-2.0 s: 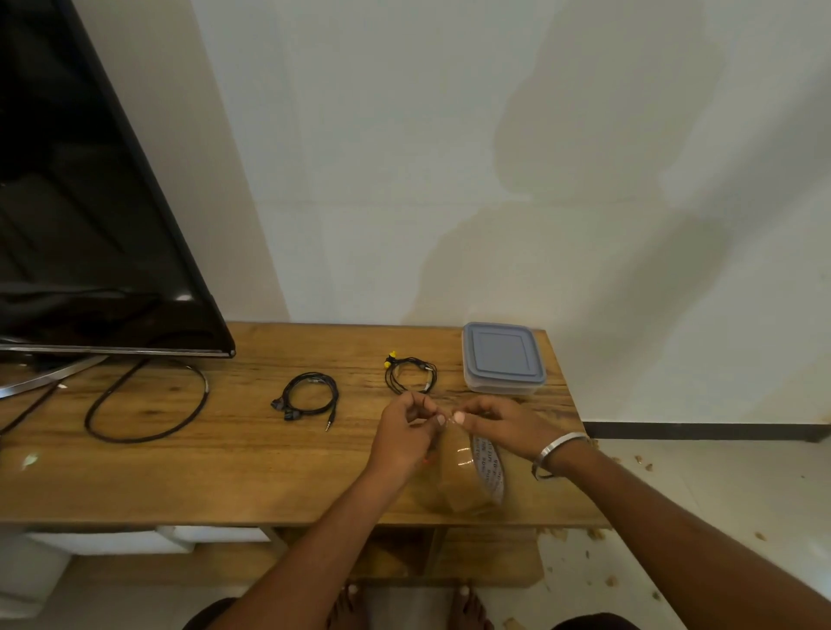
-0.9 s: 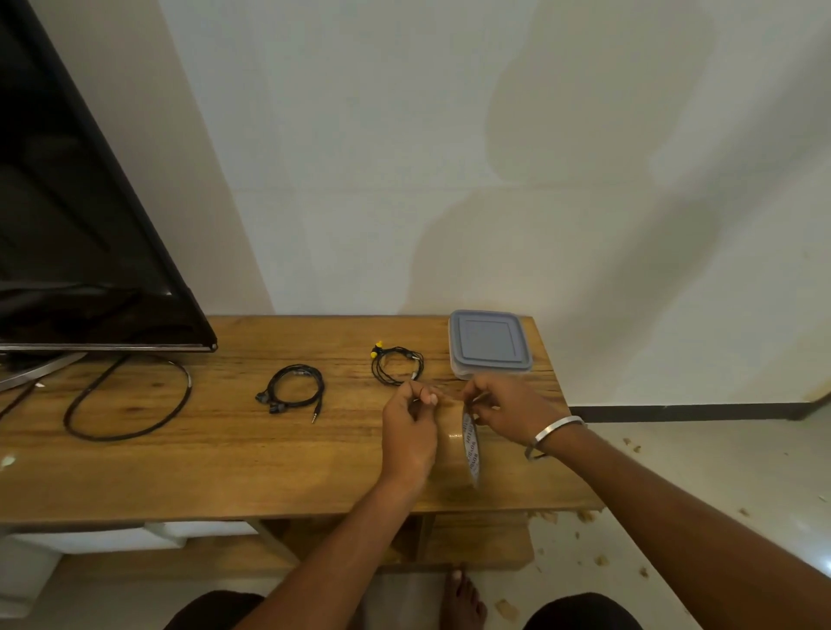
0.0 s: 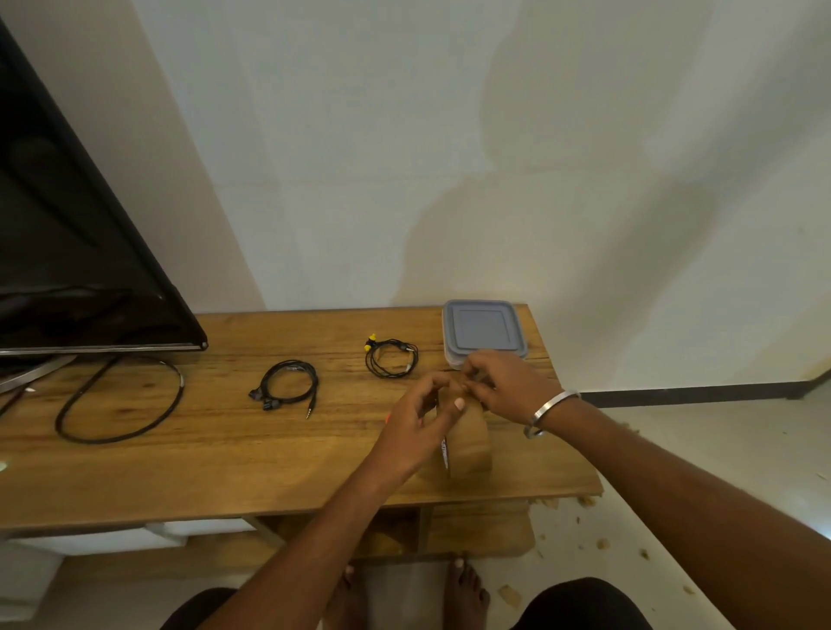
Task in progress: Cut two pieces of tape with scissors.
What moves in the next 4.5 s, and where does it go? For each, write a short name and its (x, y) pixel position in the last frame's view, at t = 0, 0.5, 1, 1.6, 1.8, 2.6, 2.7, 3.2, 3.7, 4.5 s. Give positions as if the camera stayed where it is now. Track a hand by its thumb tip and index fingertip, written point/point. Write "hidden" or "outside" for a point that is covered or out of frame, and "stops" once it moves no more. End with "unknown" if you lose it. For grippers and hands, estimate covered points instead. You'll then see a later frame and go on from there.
brown packing tape roll: (465, 442) (468, 442) (468, 440) (448, 410) (448, 394) (460, 403) (460, 403) (460, 404) (457, 403) (434, 426)
red-handled scissors: (387, 420) (387, 420) (387, 420) (387, 420) (387, 420) (392, 436) (393, 438) (395, 445) (409, 493) (508, 416)
left hand: (464, 398)/(465, 389) (467, 403)/(477, 391) (469, 406)/(477, 387) (433, 372)/(440, 362) (447, 367)/(444, 353) (465, 375)/(461, 353) (465, 375)/(462, 353) (463, 380)/(461, 355) (454, 383)/(459, 355) (445, 399)/(458, 372)
right hand: (464, 381)/(459, 376) (465, 382)/(466, 383) (479, 354)/(481, 361) (486, 357)/(476, 359) (446, 441)/(438, 436) (394, 441)/(398, 404) (399, 438)/(409, 399) (420, 446)/(425, 438) (412, 491)/(436, 482) (503, 439)/(526, 442)

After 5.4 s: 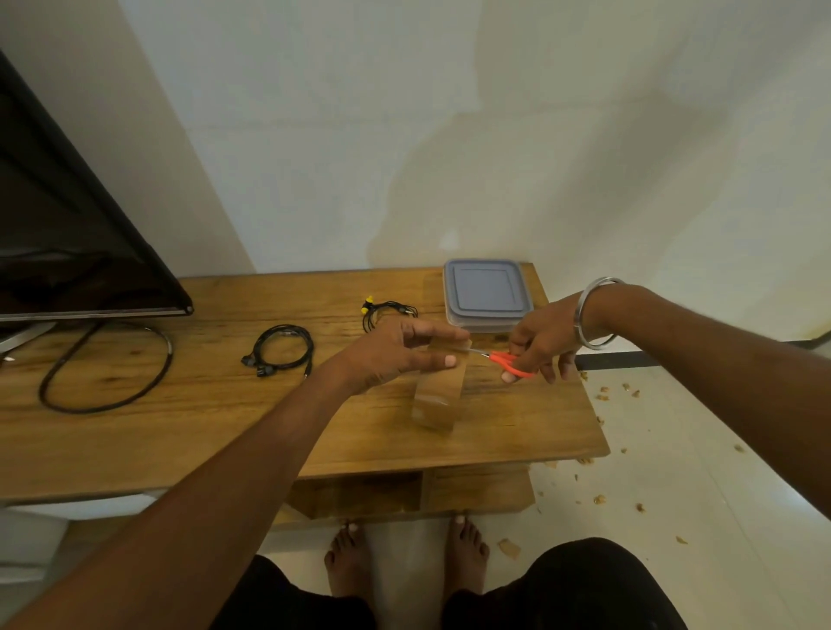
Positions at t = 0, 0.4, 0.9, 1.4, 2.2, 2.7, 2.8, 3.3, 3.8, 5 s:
red-handled scissors: (496, 357) (496, 358) (497, 358) (498, 355) (500, 352) (506, 351) (505, 341) (447, 309) (451, 300) (488, 280)
left hand: (452, 363)/(464, 334) (451, 365)/(465, 335) (450, 364)/(465, 335) (451, 365)/(465, 335) (457, 364)/(469, 331) (459, 357)/(471, 308) (457, 353)/(464, 304) (458, 354)/(455, 306) (455, 349)/(449, 323) (457, 354)/(469, 324)
right hand: (505, 380)/(522, 372) (507, 381)/(522, 370) (507, 378)/(522, 367) (507, 378)/(522, 363) (513, 373)/(523, 359) (519, 370)/(530, 363) (519, 364)/(526, 357) (453, 340)/(456, 300) (456, 323)/(459, 294) (484, 298)/(488, 287)

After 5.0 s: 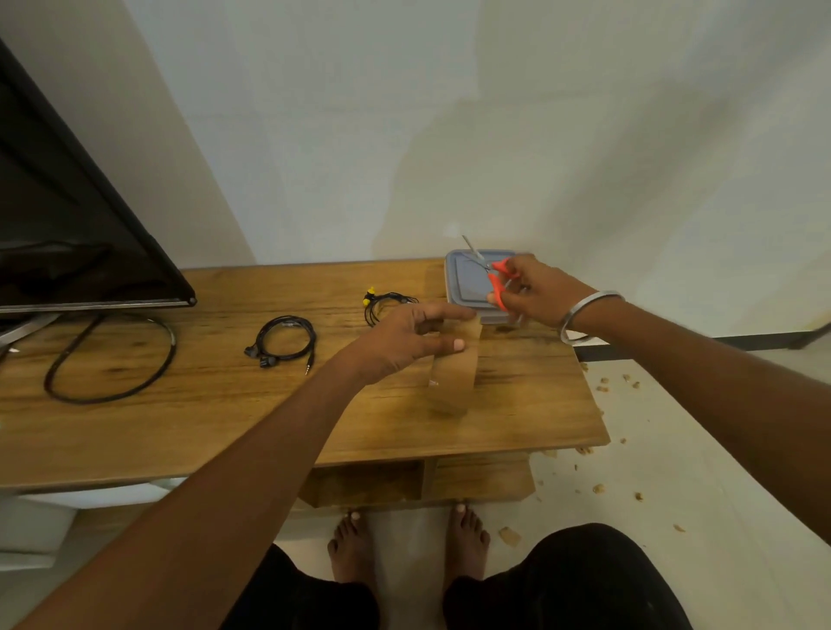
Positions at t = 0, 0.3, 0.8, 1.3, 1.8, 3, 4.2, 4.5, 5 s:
red-handled scissors: (491, 270) (532, 330) (517, 340) (507, 336) (508, 335) (501, 335) (497, 334) (497, 331) (541, 353)
right hand: (487, 288)/(491, 278) (531, 355)/(547, 354) (521, 372)/(543, 365) (513, 363)/(537, 355) (515, 363)/(540, 352) (504, 357)/(535, 351) (504, 350)/(532, 348) (504, 350)/(526, 345) (544, 360)/(574, 362)

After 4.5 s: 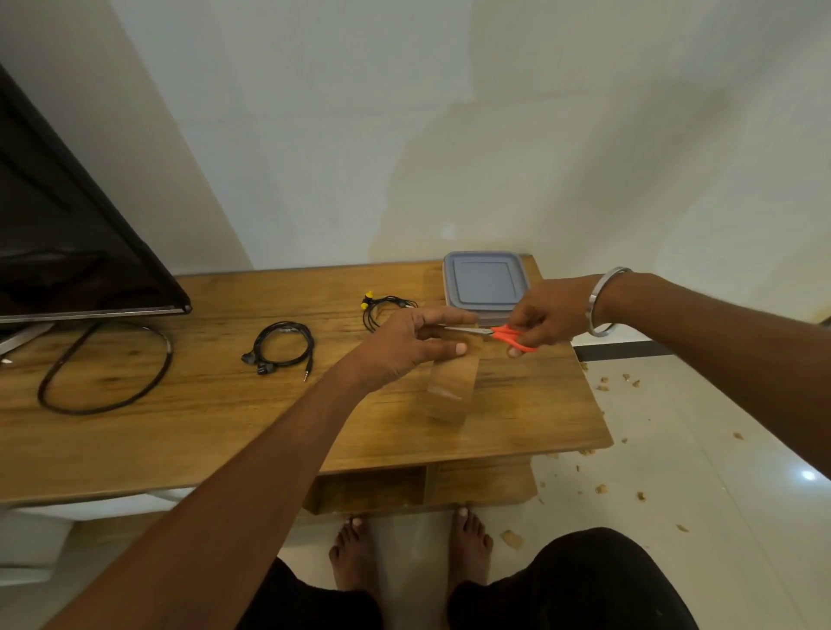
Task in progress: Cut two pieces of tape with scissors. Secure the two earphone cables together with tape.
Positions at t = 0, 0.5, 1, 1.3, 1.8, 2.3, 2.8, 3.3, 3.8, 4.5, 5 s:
brown packing tape roll: (452, 383) (453, 382) (453, 383) (456, 377) (458, 373) (455, 363) (482, 377) stops
red-handled scissors: (497, 334) (542, 354) (527, 364) (520, 357) (507, 357) stops
cut piece of brown tape: hidden hidden hidden hidden hidden hidden (430, 339) (427, 345) (398, 328) (344, 335) (331, 333)
left hand: (461, 352)/(474, 319) (462, 349)/(470, 315) (462, 341)/(471, 311) (465, 330)/(479, 298) (458, 325)/(477, 290) (437, 317)/(455, 283) (438, 362)/(434, 315) (419, 373)/(425, 328) (396, 358)/(385, 302) (336, 373)/(336, 309) (289, 348)/(287, 332)
right hand: (504, 353)/(527, 348) (544, 361)/(575, 363) (531, 369)/(547, 356) (528, 362)/(538, 353) (502, 352)/(502, 342) (466, 332)/(458, 324) (472, 338)/(467, 328) (470, 346)/(464, 335) (424, 317)/(421, 310) (351, 328)/(355, 332) (341, 325)/(343, 336)

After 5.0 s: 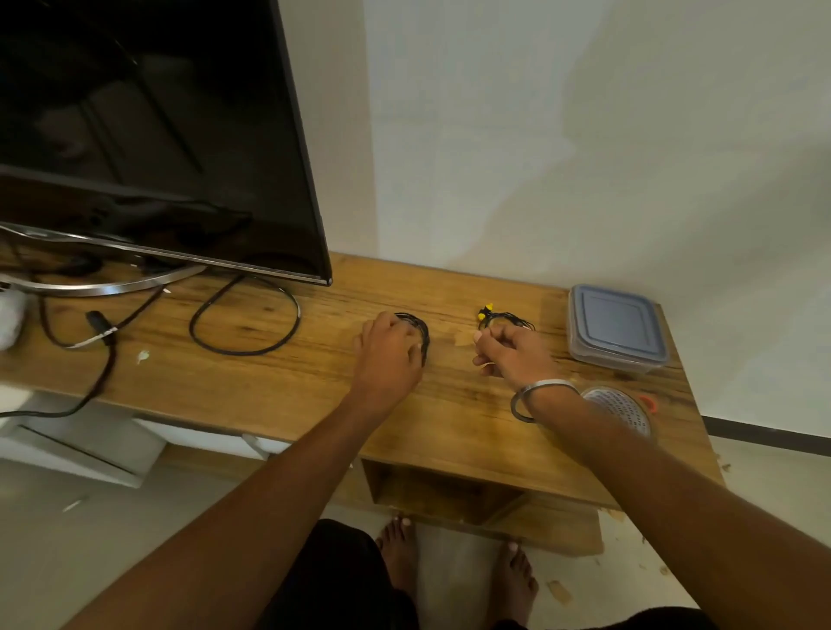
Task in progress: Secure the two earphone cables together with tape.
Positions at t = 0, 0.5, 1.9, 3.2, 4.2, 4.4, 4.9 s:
coiled all-black earphones: (408, 335) (402, 330) (470, 346) (484, 355) (486, 363) stops
cut piece of brown tape: (465, 338) (468, 346) (487, 336) (491, 341) stops
left hand: (414, 341)/(412, 325) (410, 351)/(409, 345) (475, 349)/(485, 351) (495, 363)/(495, 327) (488, 337)/(509, 329) (486, 338)/(508, 327) (486, 343)/(501, 327)
right hand: (476, 332)/(478, 344) (478, 341)/(479, 349) (496, 334)/(495, 349) (500, 345)/(503, 346) (497, 345)/(501, 350) (496, 350)/(500, 349) (504, 345)/(498, 347)

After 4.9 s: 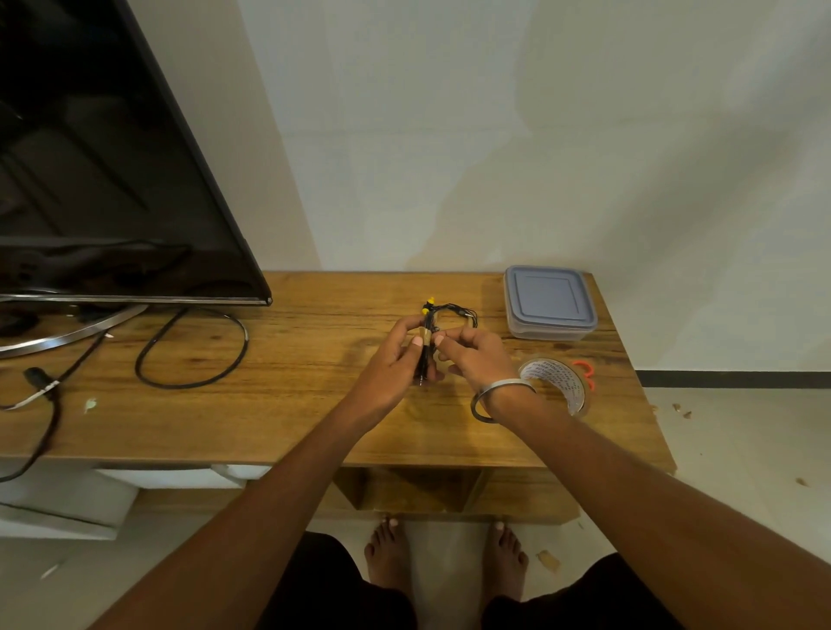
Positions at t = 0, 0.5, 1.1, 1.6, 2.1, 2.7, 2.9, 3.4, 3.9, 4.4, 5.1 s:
brown packing tape roll: (551, 391) (551, 391) (551, 391) (551, 391) (551, 391) (551, 391) (551, 391) (551, 391) (551, 391) (544, 402) (525, 373)
coiled all-black earphones: (425, 355) (428, 360) (426, 362) (406, 337) (352, 348) (352, 349) (348, 349) (360, 352) stops
cut piece of brown tape: (426, 336) (429, 341) (428, 342) (400, 341) (333, 353) stops
left hand: (421, 336)/(434, 318) (427, 340)/(438, 321) (425, 341)/(432, 328) (399, 359)/(398, 344) (319, 374)/(313, 351) (319, 378)/(318, 350) (322, 372)/(323, 340) (462, 375)/(467, 351) (506, 372)/(493, 351) (504, 382)/(493, 360) (547, 365)/(527, 325)
right hand: (437, 335)/(432, 338) (427, 339)/(424, 345) (426, 341)/(427, 350) (402, 337)/(403, 330) (351, 369)/(341, 355) (360, 372)/(350, 365) (358, 368)/(352, 359) (481, 341)/(485, 336) (503, 363)/(521, 358) (517, 353)/(516, 344) (534, 330)/(535, 336)

